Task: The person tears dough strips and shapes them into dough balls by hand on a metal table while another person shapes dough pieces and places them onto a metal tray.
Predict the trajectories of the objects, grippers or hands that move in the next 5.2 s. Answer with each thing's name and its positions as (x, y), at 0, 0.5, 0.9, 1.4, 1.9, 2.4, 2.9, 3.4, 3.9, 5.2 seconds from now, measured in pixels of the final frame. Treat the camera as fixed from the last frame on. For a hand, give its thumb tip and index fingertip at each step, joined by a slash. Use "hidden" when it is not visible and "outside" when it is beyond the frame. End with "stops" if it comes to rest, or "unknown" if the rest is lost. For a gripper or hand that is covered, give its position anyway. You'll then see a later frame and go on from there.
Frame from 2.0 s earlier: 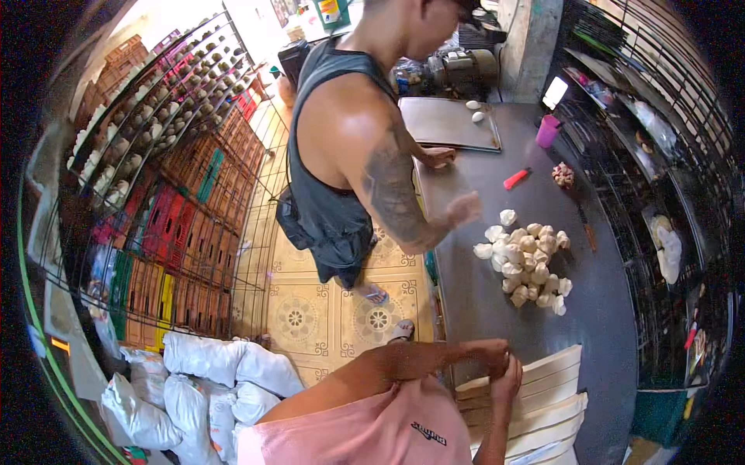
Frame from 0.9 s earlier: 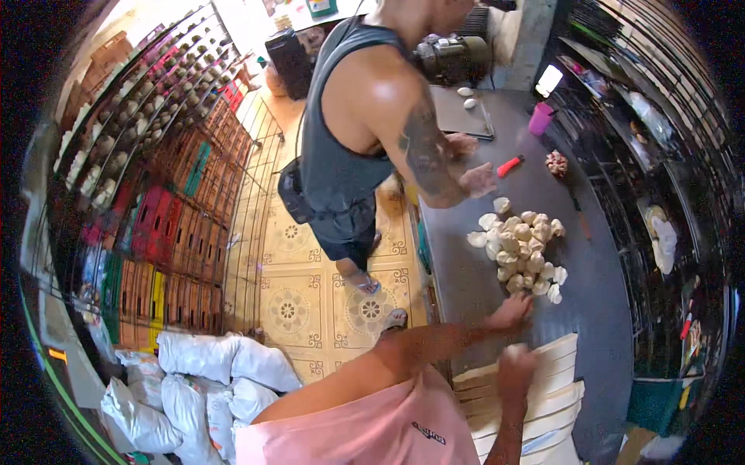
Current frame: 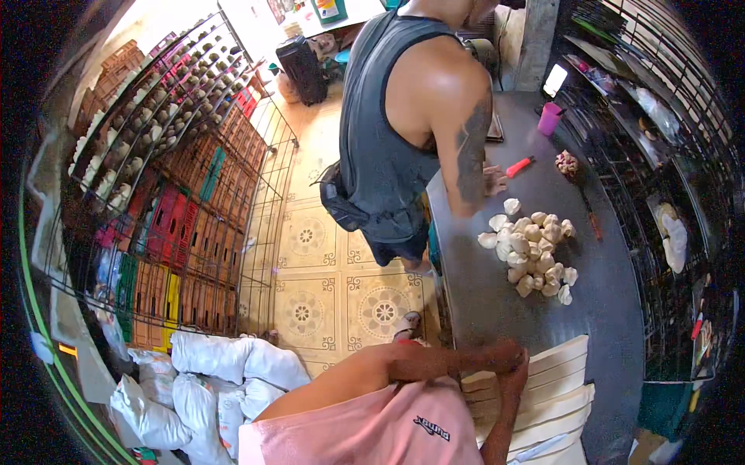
short dough strip: (510, 355) (504, 356) (503, 362) (502, 369) hidden hidden hidden hidden hidden hidden
long dough strip: hidden hidden hidden hidden hidden (543, 410) (543, 410) (552, 407) (521, 427) (492, 380)
left hand: (516, 361)/(512, 355) (528, 336)/(524, 328) (516, 348)/(525, 333) (494, 371)/(503, 365) (505, 358)/(503, 352) (531, 324)/(541, 296) (472, 390)/(470, 382) (564, 394)/(576, 378) (542, 416)/(558, 401) (489, 354)/(504, 342)
right hand: (502, 356)/(516, 348) (500, 355)/(508, 351) (491, 368)/(504, 352) (495, 372)/(503, 358) (490, 352)/(498, 349) (473, 342)/(480, 333) (517, 409)/(535, 405) (573, 413)/(580, 407) (563, 409)/(577, 402) (470, 418)/(485, 412)

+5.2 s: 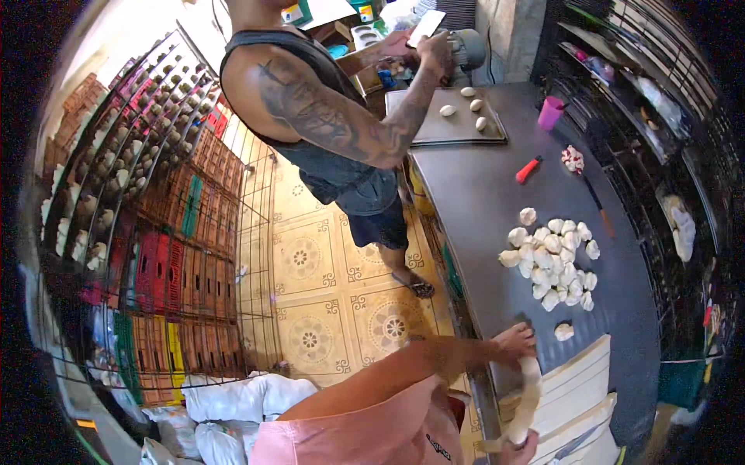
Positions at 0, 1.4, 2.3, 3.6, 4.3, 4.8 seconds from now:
long dough strip: (527, 398) (552, 400) (556, 410) (560, 422) stops
small dough ball: hidden hidden hidden (510, 369) (517, 301) (517, 301)
left hand: (517, 368)/(531, 355) (494, 347)/(503, 332) (522, 350)/(512, 350) (519, 333)/(513, 328) (518, 369)/(513, 364) (534, 352)/(525, 350)
right hand: (511, 436)/(525, 428) (503, 360)/(519, 343) (506, 371)/(510, 372) (504, 373)/(510, 366) (513, 374)/(523, 363) (519, 378)/(521, 378)

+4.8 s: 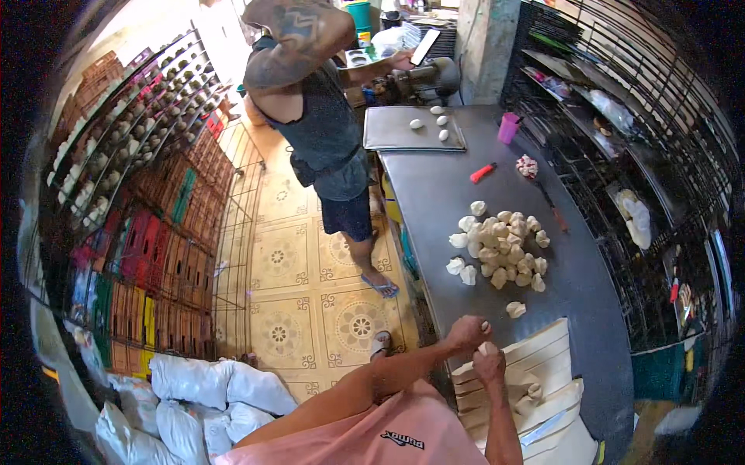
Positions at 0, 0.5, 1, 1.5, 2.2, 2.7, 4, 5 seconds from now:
long dough strip: (521, 393) (521, 392) (523, 391) (525, 394) (523, 390) (515, 384) (494, 354) hidden
left hand: (490, 328)/(481, 328) (477, 351)/(482, 343) (489, 348)/(486, 343) (502, 309)/(502, 293) (495, 366)/(496, 359) (499, 319)/(497, 304) (498, 320)/(497, 310) (498, 352)/(492, 348)
right hand: (476, 353)/(479, 354) (469, 358)/(479, 343) (479, 350)/(487, 347) (486, 344)/(494, 335) (489, 370)/(502, 363) (480, 352)/(484, 351) (485, 348)/(491, 348) (488, 354)/(489, 351)

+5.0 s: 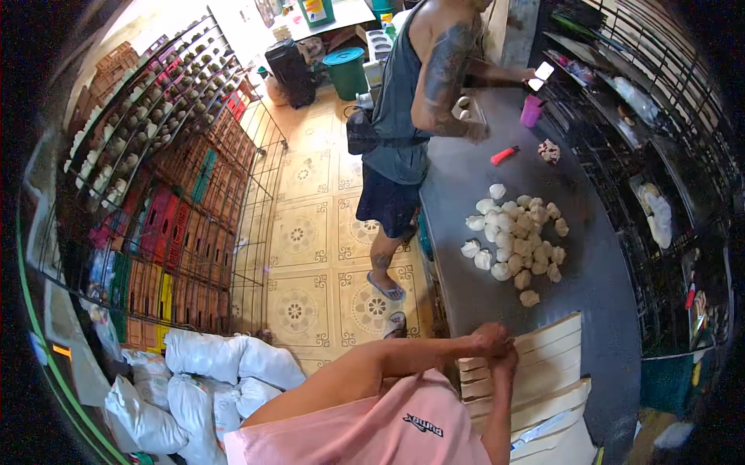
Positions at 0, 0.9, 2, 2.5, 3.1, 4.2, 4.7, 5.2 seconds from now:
long dough strip: hidden hidden (476, 335) (476, 346) hidden (467, 351) (463, 322) hidden
left hand: (506, 343)/(501, 339) (496, 344)/(499, 341) (509, 294)/(505, 286) (481, 343)/(485, 339) (501, 329)/(500, 323) (476, 346)/(477, 346) (470, 327)/(470, 325) (469, 313)/(462, 311)
right hand: (496, 344)/(498, 341) (485, 349)/(502, 336) (477, 337)/(484, 330) (475, 350)/(492, 334) (478, 337)/(496, 327) (470, 360)/(482, 346) (455, 329)/(472, 320) (444, 322)/(450, 320)

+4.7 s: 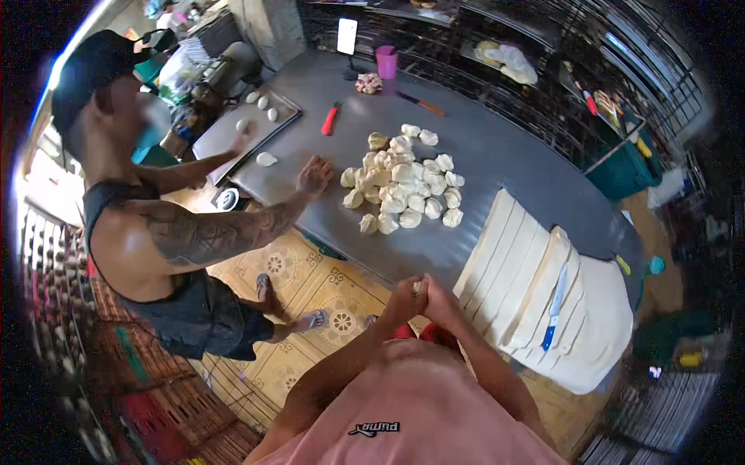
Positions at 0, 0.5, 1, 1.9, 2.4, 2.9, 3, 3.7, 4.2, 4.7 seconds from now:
long dough strip: (538, 286) (538, 286) (538, 286) (517, 275) (545, 277) (500, 283) (497, 279) (514, 289) (484, 298) (501, 294)
left hand: (428, 285)/(426, 282) (416, 274)/(409, 277) (430, 307)/(432, 301) (529, 231)/(535, 218) (471, 264)/(466, 259) (456, 288)/(456, 262) (456, 284)/(454, 257) (437, 291)/(430, 272) (431, 284)/(424, 277) (439, 290)/(436, 283)
right hand: (418, 297)/(423, 277) (404, 302)/(407, 296) (431, 310)/(441, 289) (565, 326)/(575, 315) (522, 323)/(545, 306) (513, 327)/(530, 312) (513, 325)/(530, 307) (525, 340)/(526, 325) (526, 318)/(532, 309) (504, 298)/(511, 274)

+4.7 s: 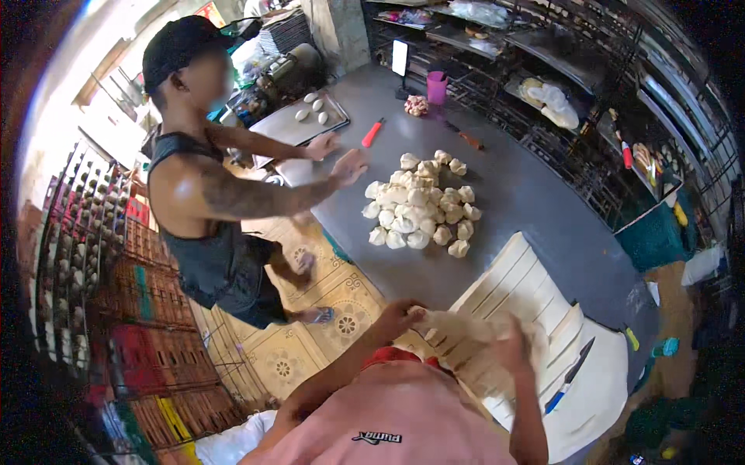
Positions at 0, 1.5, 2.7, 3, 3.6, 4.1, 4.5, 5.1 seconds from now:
long dough strip: (471, 329) (531, 335) (532, 332) (528, 329) (531, 332) (530, 332) (533, 332) (537, 337)
left hand: (423, 313)/(424, 306) (431, 282)/(431, 266) (430, 296)/(430, 292) (434, 294)/(432, 292) (433, 282)/(428, 287) (423, 258)/(418, 247) (430, 302)/(438, 291) (450, 290)/(444, 295)
right hand: (488, 339)/(502, 316) (423, 312)/(425, 315) (422, 315)/(428, 314) (403, 297)/(408, 283) (426, 298)/(437, 290) (415, 303)/(414, 304) (428, 303)/(436, 295) (448, 308)/(450, 305)

